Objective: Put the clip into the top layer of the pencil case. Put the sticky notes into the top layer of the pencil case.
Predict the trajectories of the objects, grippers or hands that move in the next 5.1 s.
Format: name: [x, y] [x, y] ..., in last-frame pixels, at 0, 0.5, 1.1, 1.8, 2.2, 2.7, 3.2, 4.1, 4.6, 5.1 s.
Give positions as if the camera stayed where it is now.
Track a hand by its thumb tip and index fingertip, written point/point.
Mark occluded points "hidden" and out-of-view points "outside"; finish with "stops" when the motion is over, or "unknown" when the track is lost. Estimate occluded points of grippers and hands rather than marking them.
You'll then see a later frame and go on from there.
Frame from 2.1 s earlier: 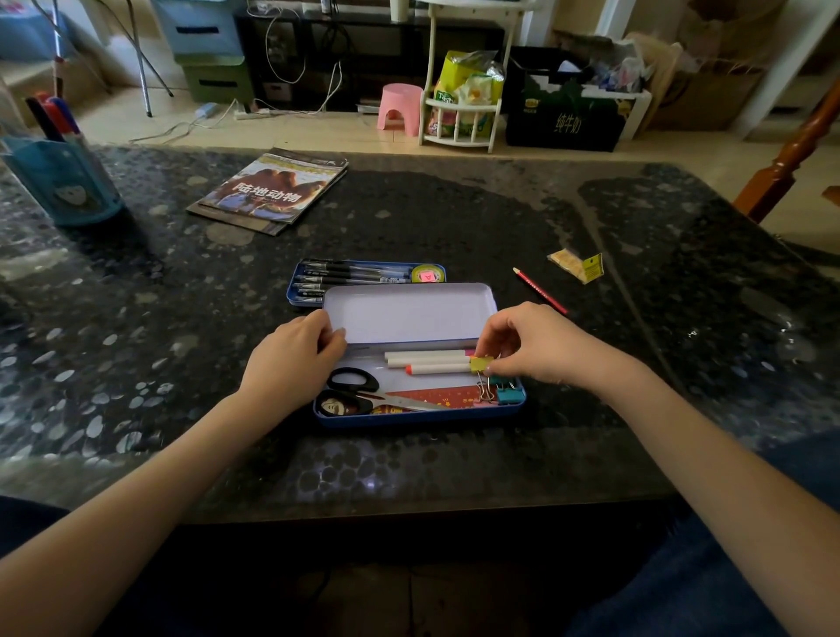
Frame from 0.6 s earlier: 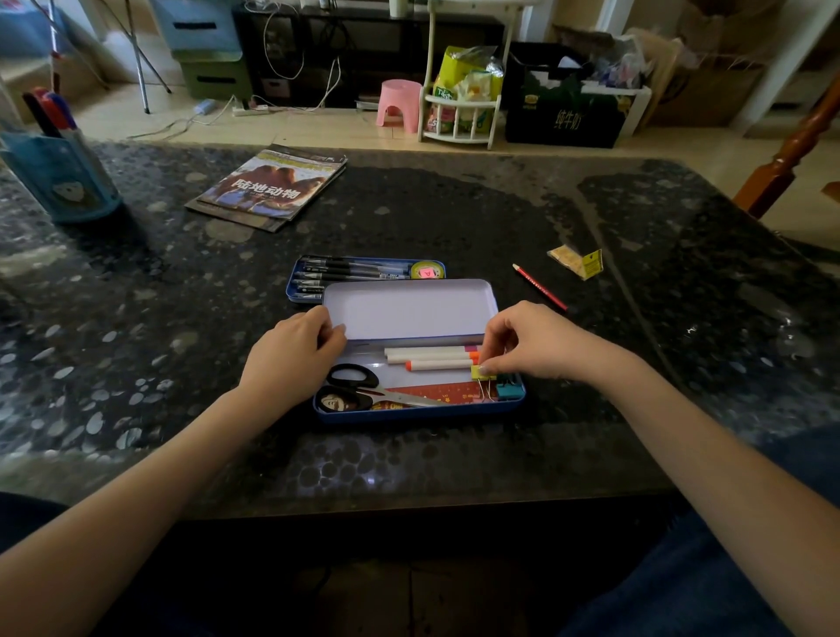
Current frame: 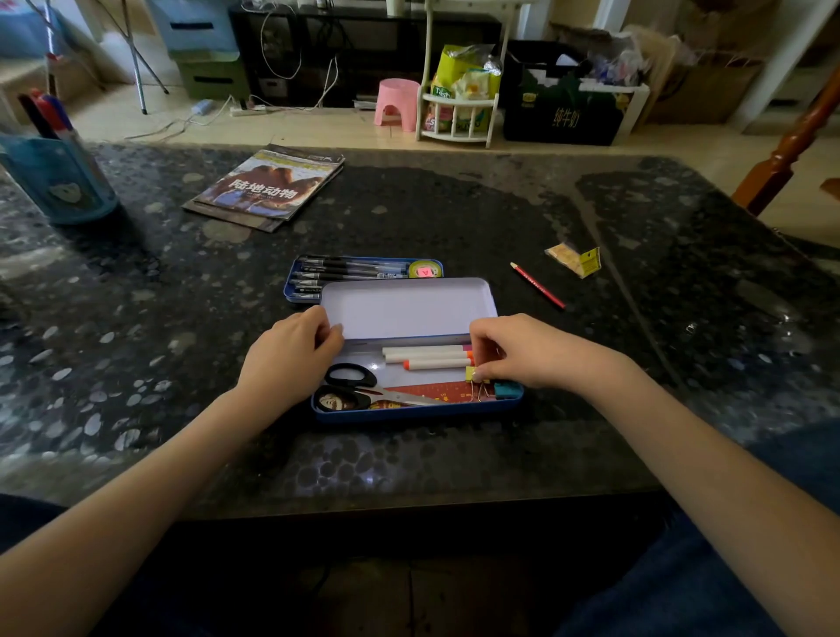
yellow pack of sticky notes: [574, 259] [574, 259] [574, 259] [574, 259] [574, 259] [574, 259] [574, 259] [559, 255] [434, 359] [431, 380]
right hand: [464, 376]/[471, 363] [466, 365]/[457, 361] [467, 373]/[465, 357] [457, 387]/[453, 376] [460, 389]/[448, 379] [458, 374]/[452, 377] [464, 345]/[459, 352] [563, 261]/[569, 245] [440, 370]/[423, 345] [433, 392]/[422, 371]

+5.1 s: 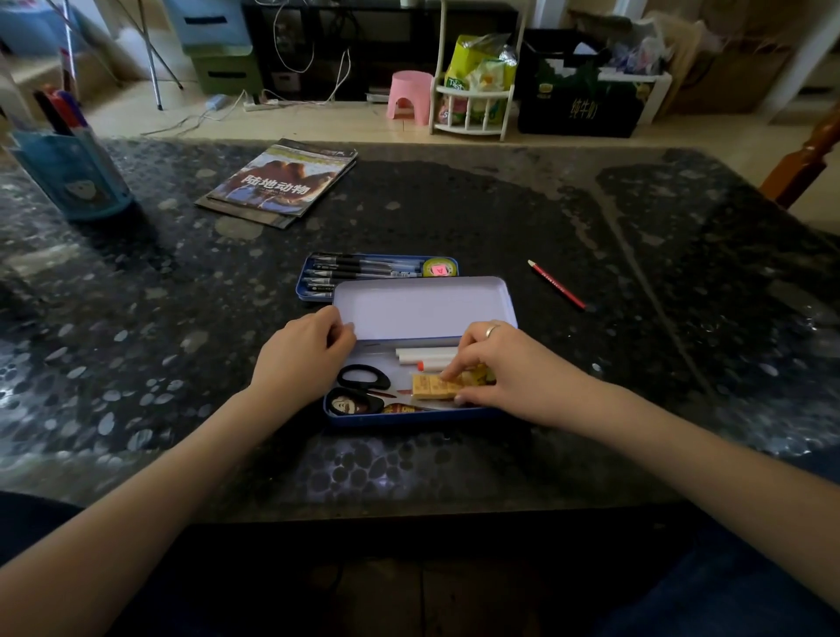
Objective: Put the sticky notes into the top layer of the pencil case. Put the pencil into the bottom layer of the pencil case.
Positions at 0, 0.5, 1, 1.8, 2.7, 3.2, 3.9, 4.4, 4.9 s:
red pencil: [556, 285] [556, 285] [556, 285] [546, 272] [458, 225] [421, 228] [508, 227] [444, 349] [436, 348]
blue inner tray with pens: [377, 271] [377, 271] [377, 271] [377, 268] [402, 259] [410, 254] [490, 250] [433, 379] [416, 372]
left hand: [350, 319]/[334, 343] [350, 319]/[335, 343] [348, 320]/[333, 344] [308, 299]/[300, 280] [362, 274]/[363, 234] [379, 262]/[376, 208] [353, 293]/[330, 299] [334, 290]/[344, 306] [368, 421]/[362, 328]
right hand: [448, 397]/[436, 374] [424, 388]/[410, 382] [426, 383]/[419, 381] [562, 275]/[555, 265] [470, 229]/[460, 225] [397, 274]/[432, 234] [481, 275]/[510, 229] [431, 421]/[436, 340] [426, 418]/[422, 325]

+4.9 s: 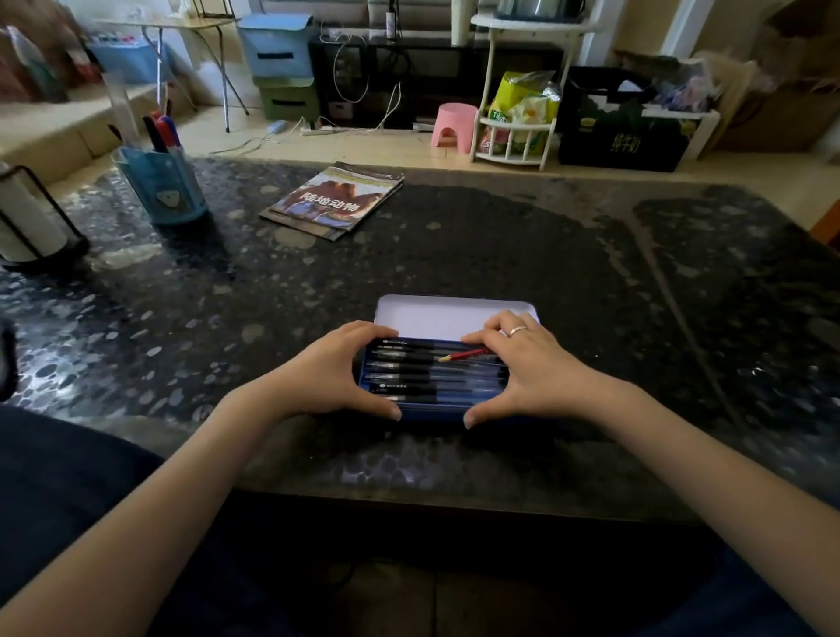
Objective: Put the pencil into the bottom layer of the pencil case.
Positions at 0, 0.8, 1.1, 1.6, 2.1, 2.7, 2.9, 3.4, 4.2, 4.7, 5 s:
red pencil: [470, 353] [558, 326] [559, 325] [538, 298] [518, 324] [509, 333] [507, 326] [509, 342] [499, 350] [504, 344] [503, 337]
left hand: [404, 413]/[402, 332] [410, 408]/[410, 328] [387, 343]/[405, 333] [388, 339]/[399, 337] [386, 340]/[400, 336] [385, 337]/[401, 335] [385, 337]/[399, 334] [380, 352]/[383, 345] stops
right hand: [456, 417]/[457, 333] [567, 328]/[559, 323] [568, 329]/[566, 327] [532, 320]/[526, 317] [504, 343]/[502, 338] [494, 346]/[495, 344] [489, 349]/[490, 347] [491, 359]/[496, 354] [488, 353]/[492, 350] [492, 370]/[488, 355] [492, 375]/[491, 359]

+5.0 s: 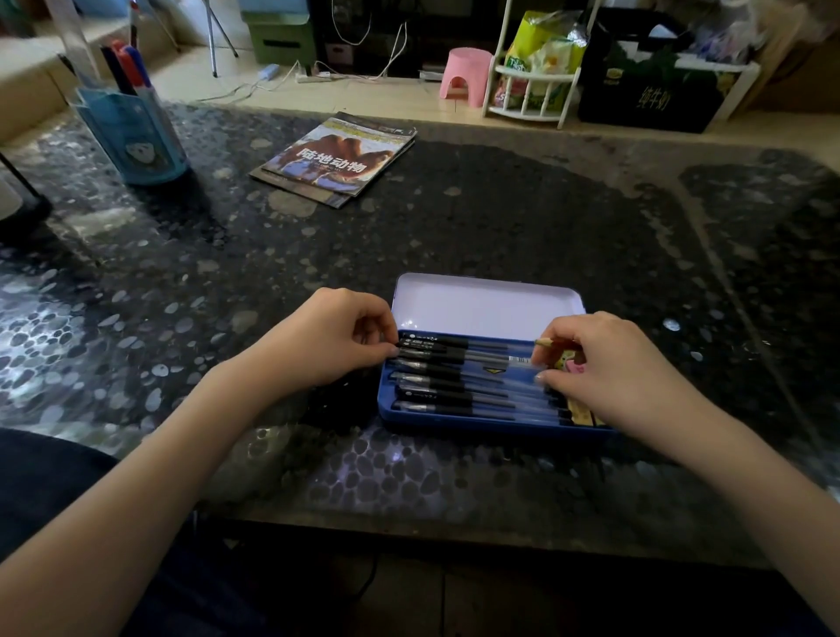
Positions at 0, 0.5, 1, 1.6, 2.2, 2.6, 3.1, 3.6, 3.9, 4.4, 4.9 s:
red pencil: [553, 343] [549, 346] [542, 347] [546, 365] [554, 358] [553, 348] [545, 346] [556, 362] [553, 378] [547, 371] [553, 347]
left hand: [397, 349]/[395, 346] [396, 349]/[398, 343] [399, 349]/[401, 344] [397, 347]/[398, 343] [399, 348]/[399, 344] [397, 351]/[398, 346] [408, 363]/[408, 357] stops
right hand: [529, 381]/[531, 364] [525, 370]/[518, 368] [519, 372]/[516, 366] [526, 374]/[528, 367] [535, 379]/[534, 371] [526, 385]/[541, 379] [517, 385]/[532, 384] stops

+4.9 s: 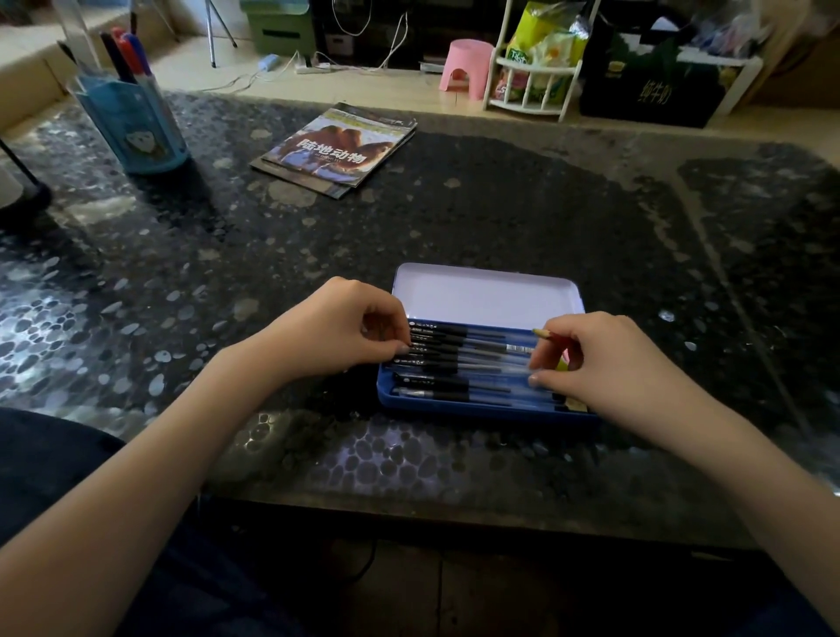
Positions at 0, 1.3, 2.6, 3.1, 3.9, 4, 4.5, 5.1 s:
red pencil: [549, 335] [541, 364] [529, 370] [521, 371] [504, 335] [517, 362] [456, 376] [441, 395]
left hand: [404, 350]/[410, 347] [403, 367]/[409, 358] [413, 377]/[412, 370] [421, 384]/[415, 370] [414, 389]/[414, 372] stops
right hand: [521, 378]/[531, 371] [522, 388]/[528, 384] [507, 404]/[515, 396] [498, 393]/[505, 391] [486, 337]/[469, 349] [489, 333]/[471, 338] [468, 374]/[466, 365] [459, 405]/[457, 402]

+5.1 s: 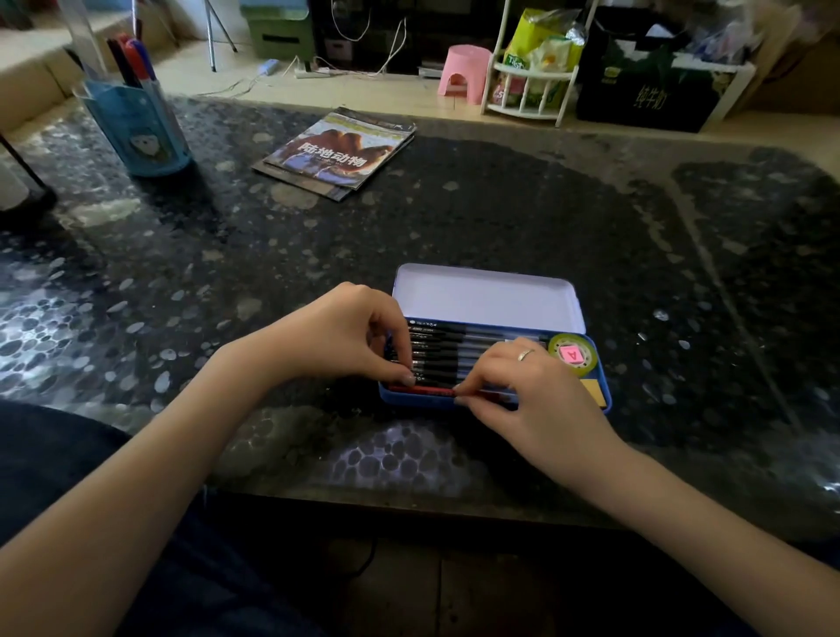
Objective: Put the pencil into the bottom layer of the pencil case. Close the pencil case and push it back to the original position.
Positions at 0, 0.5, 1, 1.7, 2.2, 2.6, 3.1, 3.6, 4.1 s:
blue tin pencil case with hinged lid: [490, 332] [490, 332] [490, 332] [490, 332] [490, 332] [497, 323] [496, 367] [495, 378] [499, 389]
left hand: [414, 382]/[411, 367] [414, 379]/[412, 365] [416, 388]/[413, 364] [407, 368]/[404, 351] [379, 289]/[380, 282] [368, 261]/[381, 259] [447, 328]/[445, 306] [479, 388]/[463, 299] [472, 413]/[451, 304]
right hand: [459, 400]/[457, 397] [457, 405]/[458, 401] [460, 407]/[457, 404] [466, 392]/[454, 385] [570, 302]/[597, 279] [612, 256]/[593, 259] [541, 301]/[537, 312] [495, 334]/[506, 305] [500, 428]/[497, 305]

